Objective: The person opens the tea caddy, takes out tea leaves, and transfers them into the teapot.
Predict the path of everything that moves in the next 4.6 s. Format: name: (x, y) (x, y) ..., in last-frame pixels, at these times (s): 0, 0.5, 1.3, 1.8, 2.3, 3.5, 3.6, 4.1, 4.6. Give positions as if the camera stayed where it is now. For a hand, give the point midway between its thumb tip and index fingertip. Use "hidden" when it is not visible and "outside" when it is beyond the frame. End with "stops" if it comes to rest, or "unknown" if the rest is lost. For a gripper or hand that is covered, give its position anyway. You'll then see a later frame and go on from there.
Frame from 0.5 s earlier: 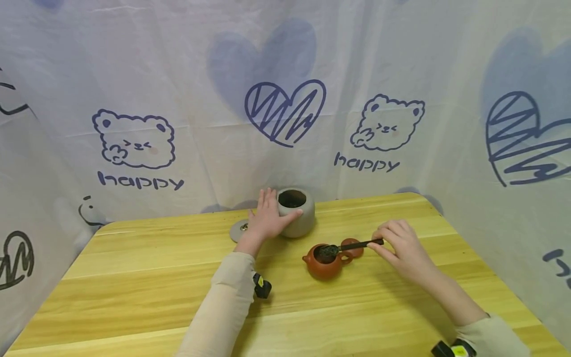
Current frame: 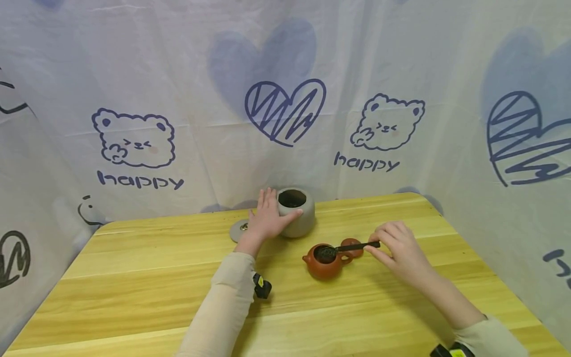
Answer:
dark tea scoop: (350, 247) (349, 248) (349, 250) (354, 241) (356, 215) (320, 190) (317, 191) (308, 191) (305, 196)
right hand: (361, 242) (363, 244) (365, 247) (369, 240) (374, 217) (332, 188) (329, 187) (311, 185) (305, 191)

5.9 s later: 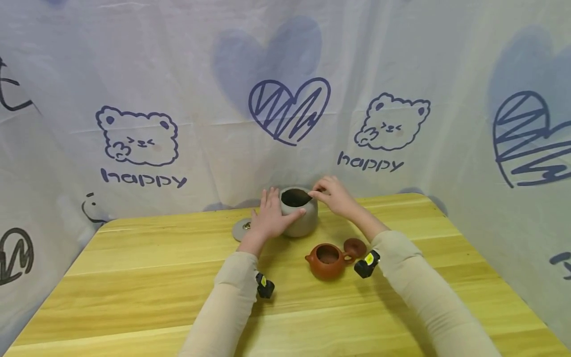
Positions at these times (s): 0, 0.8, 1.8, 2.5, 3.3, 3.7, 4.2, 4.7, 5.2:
dark tea scoop: (308, 198) (316, 195) (317, 194) (321, 194) (340, 193) (351, 203) (359, 224) (358, 241) (356, 246)
right hand: (308, 193) (321, 190) (326, 191) (329, 191) (352, 192) (367, 201) (379, 222) (376, 237) (371, 241)

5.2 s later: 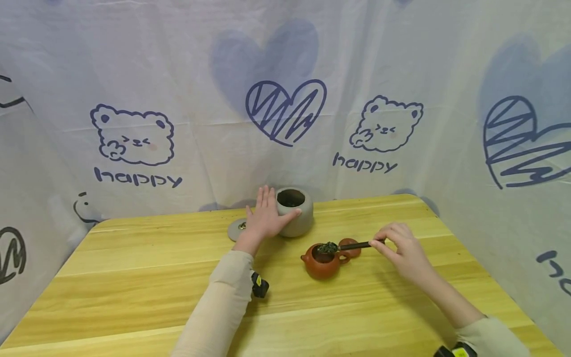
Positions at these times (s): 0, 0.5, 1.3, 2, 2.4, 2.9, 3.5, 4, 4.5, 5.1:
dark tea scoop: (351, 246) (347, 246) (351, 247) (360, 253) (363, 246) (377, 225) (397, 224) (403, 232) (403, 235) (404, 242)
right hand: (366, 241) (361, 242) (360, 243) (370, 252) (372, 245) (389, 233) (409, 235) (410, 240) (407, 248) (401, 243)

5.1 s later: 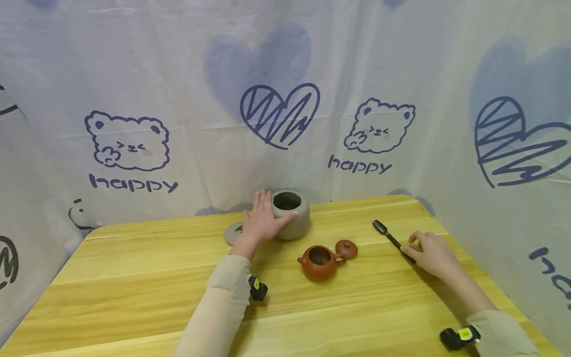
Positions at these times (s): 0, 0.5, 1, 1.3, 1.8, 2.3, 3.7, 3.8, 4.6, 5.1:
red clay teapot lid: (346, 250) (346, 250) (346, 250) (346, 250) (346, 250) (346, 250) (346, 250) (347, 248) (344, 238) (326, 245)
left hand: (281, 199) (279, 201) (276, 206) (278, 216) (300, 236) (314, 247) unknown
right hand: (397, 243) (399, 230) (392, 222) (380, 222) (356, 220) (345, 229) (342, 241) (343, 240) (339, 233) (322, 240)

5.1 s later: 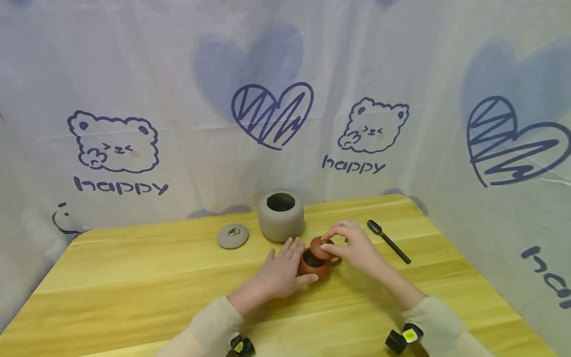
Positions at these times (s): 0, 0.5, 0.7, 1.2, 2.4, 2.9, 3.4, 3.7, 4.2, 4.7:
red clay teapot lid: (321, 247) (315, 253) (315, 254) stops
right hand: (317, 242) (312, 245) (311, 246) (310, 247) (309, 249) (316, 234) (314, 213) (302, 203) (291, 202) (288, 202)

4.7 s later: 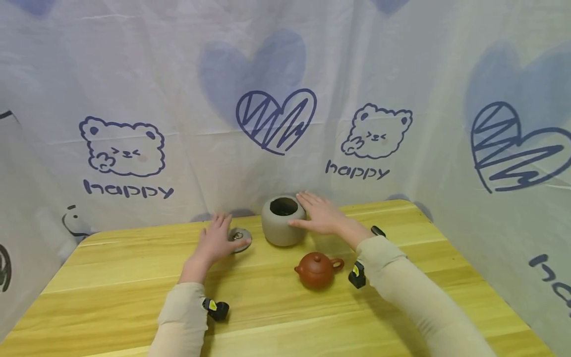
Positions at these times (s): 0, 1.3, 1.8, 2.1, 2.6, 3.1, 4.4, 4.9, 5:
grey tea caddy lid: (239, 239) (239, 240) (238, 238) (238, 233) (237, 226) (242, 216) (266, 199) (277, 198) (279, 199)
left hand: (241, 224) (240, 235) (240, 233) (240, 229) (241, 222) (246, 214) (268, 196) (278, 197) (280, 196)

